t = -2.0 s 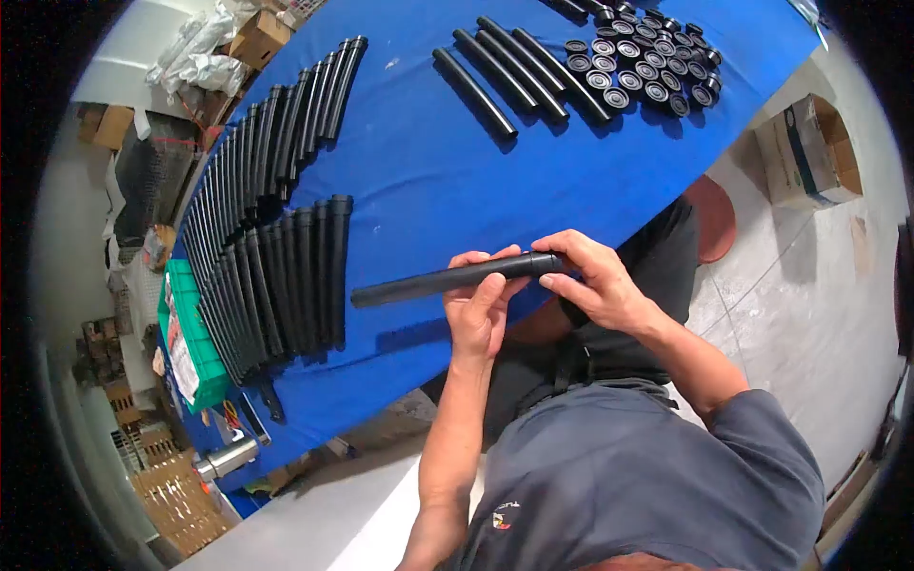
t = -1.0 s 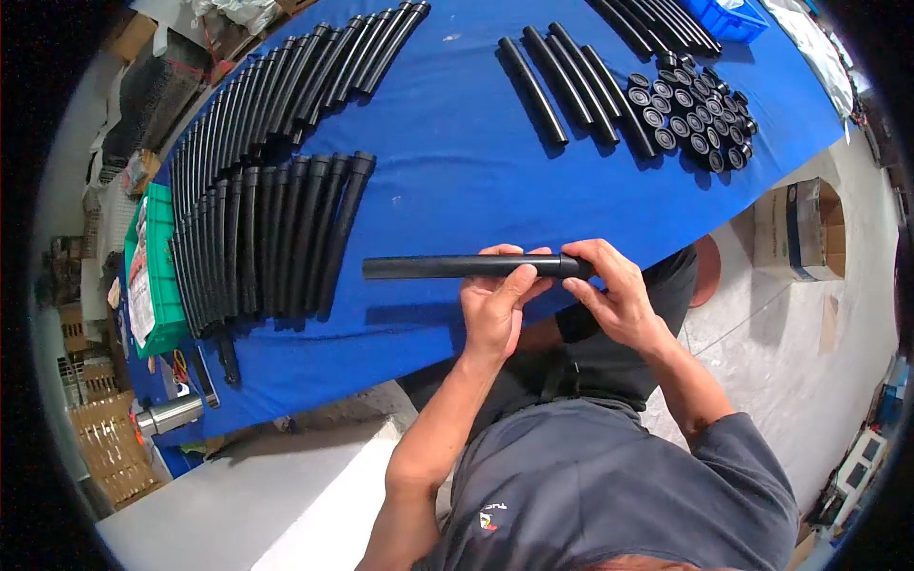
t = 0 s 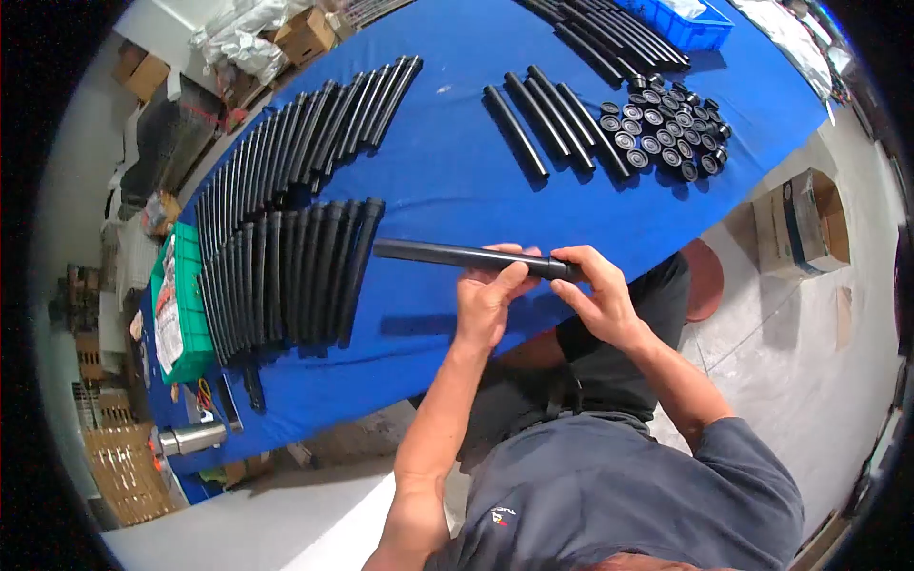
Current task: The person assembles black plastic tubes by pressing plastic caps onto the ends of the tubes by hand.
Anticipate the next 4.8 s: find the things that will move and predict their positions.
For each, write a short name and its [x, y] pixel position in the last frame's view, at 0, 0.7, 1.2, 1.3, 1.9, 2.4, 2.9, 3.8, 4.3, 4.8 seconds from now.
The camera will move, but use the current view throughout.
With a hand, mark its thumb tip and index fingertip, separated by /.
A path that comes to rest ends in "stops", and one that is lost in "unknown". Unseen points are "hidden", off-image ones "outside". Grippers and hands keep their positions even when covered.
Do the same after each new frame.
black plastic tube with end cap: [477, 258] [484, 247] [481, 248] [482, 247] [485, 251] [481, 252] [480, 248] [490, 250] [482, 248] [495, 247]
left hand: [516, 263]/[517, 249] [476, 245]/[473, 233] [474, 244]/[472, 233] [477, 246]/[471, 232] [476, 249]/[467, 235] [474, 248]/[469, 235] [482, 247]/[476, 232] [482, 250]/[474, 234] [486, 246]/[479, 233] [496, 249]/[492, 230]
right hand: [556, 286]/[558, 255] [542, 268]/[543, 250] [538, 269]/[540, 247] [539, 271]/[543, 250] [541, 273]/[542, 255] [533, 284]/[532, 268] [537, 278]/[536, 254] [546, 285]/[545, 259] [541, 278]/[539, 238] outside

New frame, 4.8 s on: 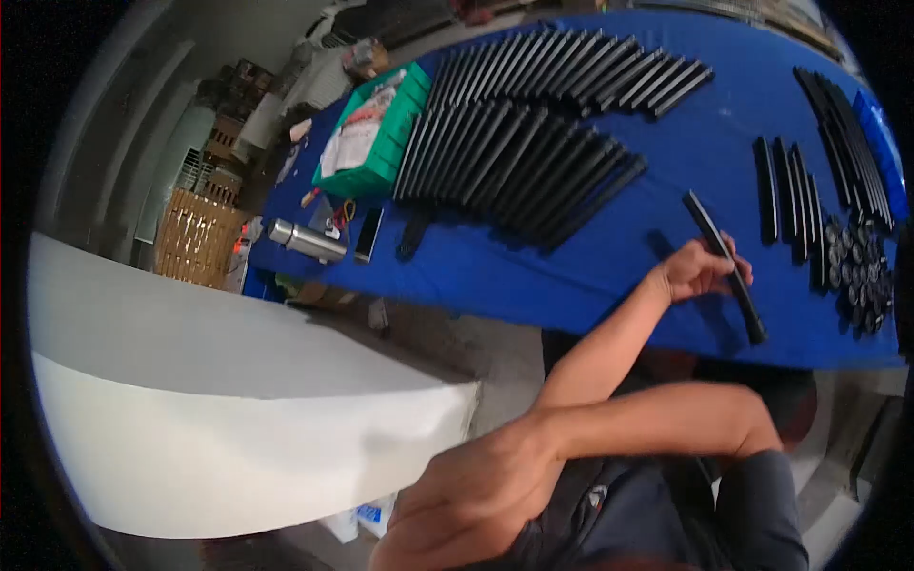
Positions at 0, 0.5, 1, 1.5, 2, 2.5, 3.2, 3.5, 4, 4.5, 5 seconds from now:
right hand: [433, 541]/[409, 548] [425, 487]/[450, 492] [417, 484]/[453, 487] [404, 492]/[391, 493] [486, 530]/[432, 504] [490, 511]/[436, 475] [529, 501]/[476, 496] [451, 451]/[426, 440] [462, 453]/[445, 436] [428, 358]/[454, 335] [463, 449]/[477, 423]

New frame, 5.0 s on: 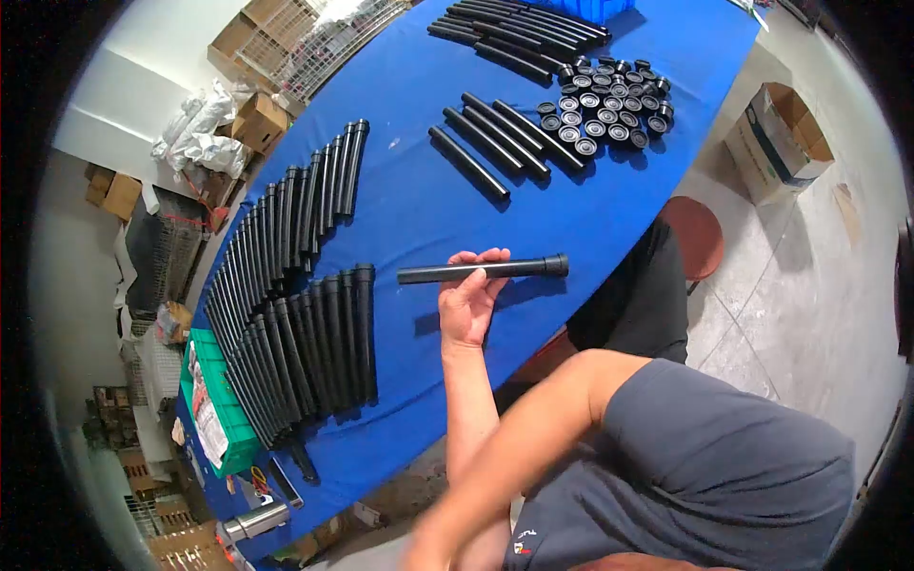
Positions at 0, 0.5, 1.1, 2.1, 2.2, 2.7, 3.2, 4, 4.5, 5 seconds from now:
black plastic tube with end cap: [483, 270] [477, 270] [491, 263] [466, 271] [462, 274] [452, 285] [445, 297] [441, 301] stops
left hand: [480, 274]/[474, 256] [471, 277]/[464, 260] [465, 280]/[458, 263] [478, 279]/[466, 265] stops
right hand: outside/[431, 560] [626, 268]/[623, 226] [579, 276]/[578, 216] [532, 277]/[530, 261] [533, 275]/[531, 261] [535, 277]/[534, 263] [533, 277]/[528, 256] [541, 269]/[533, 251] [539, 263]/[537, 243] [547, 263]/[543, 243]

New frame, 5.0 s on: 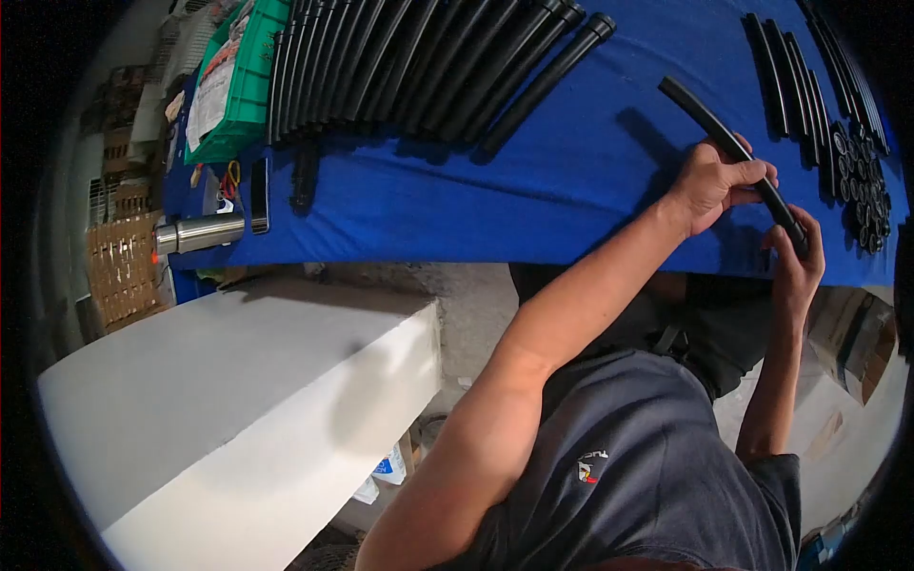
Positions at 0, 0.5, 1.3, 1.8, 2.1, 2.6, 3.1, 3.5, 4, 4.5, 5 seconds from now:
black plastic tube with end cap: [744, 158] [738, 151] [766, 171] [767, 180] outside outside outside outside stops
black plastic tube: [771, 74] [771, 74] [771, 74] [771, 74] [771, 74] [771, 74] [771, 74] [771, 74] [719, 55] [724, 100] [725, 101]
round black plastic cap: [845, 193] [845, 193] [845, 193] [845, 193] [845, 193] [845, 193] [845, 193] [845, 193] [845, 193] [848, 200] [828, 233]
left hand: [760, 164]/[749, 153] [760, 165]/[749, 153] [737, 137]/[728, 103] [748, 180]/[767, 157] outside outside outside [784, 122]/[795, 85] [736, 99]/[738, 77] [730, 155]/[738, 132] [731, 155]/[741, 121]
right hand: [780, 227]/[786, 208] [783, 218]/[781, 203] [794, 223]/[799, 211] [803, 235]/[812, 198] [796, 226]/[808, 181] [795, 222]/[798, 187] [798, 220]/[794, 193] [796, 217]/[787, 196] [844, 217]/[864, 210] [839, 211]/[855, 200] [823, 247]/[853, 231]

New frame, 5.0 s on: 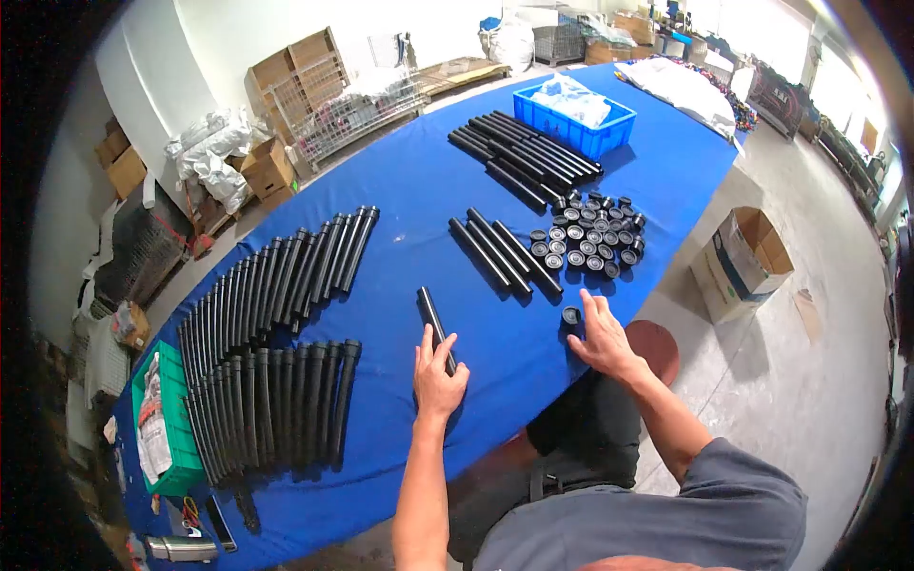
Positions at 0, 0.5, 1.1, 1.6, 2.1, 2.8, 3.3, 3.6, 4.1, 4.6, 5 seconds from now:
black plastic tube: [438, 333] [446, 380] [471, 346] [459, 351] [461, 350] [450, 392] [441, 392] [473, 391] [475, 399] [473, 345] [447, 363]
left hand: [459, 364]/[451, 338] [434, 403]/[434, 371] [454, 362]/[436, 343] [441, 351]/[437, 333] [450, 357]/[441, 334] [429, 392]/[441, 383] [425, 383]/[442, 371] [486, 412]/[477, 386] [480, 421]/[479, 389] [466, 361]/[462, 355] [457, 366]/[459, 349]
right hand: [573, 331]/[581, 293] [497, 367]/[500, 331] [501, 362]/[500, 340] [504, 357]/[497, 347] [502, 364]/[497, 340] [501, 373]/[495, 354] [502, 363]/[494, 354] [507, 373]/[494, 357] [516, 359]/[497, 356] [508, 352]/[502, 343] [536, 357]/[549, 314]

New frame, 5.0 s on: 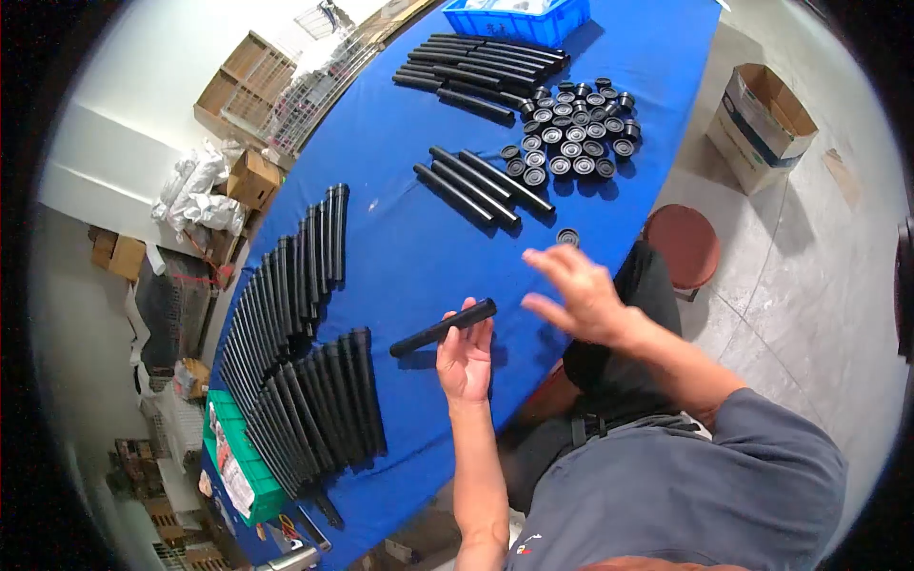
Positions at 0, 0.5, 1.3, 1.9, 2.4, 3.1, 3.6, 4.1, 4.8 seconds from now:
round black plastic cap: [567, 238] [511, 290] [496, 307] [498, 306] [516, 317] [520, 327] hidden hidden [525, 332]
right hand: [529, 305]/[529, 253] [511, 306]/[508, 279] [494, 320]/[486, 295] [495, 325]/[491, 299] [499, 334]/[496, 308] [502, 347]/[500, 320] [504, 343]/[502, 317] [503, 341]/[504, 319] [513, 350]/[512, 324]

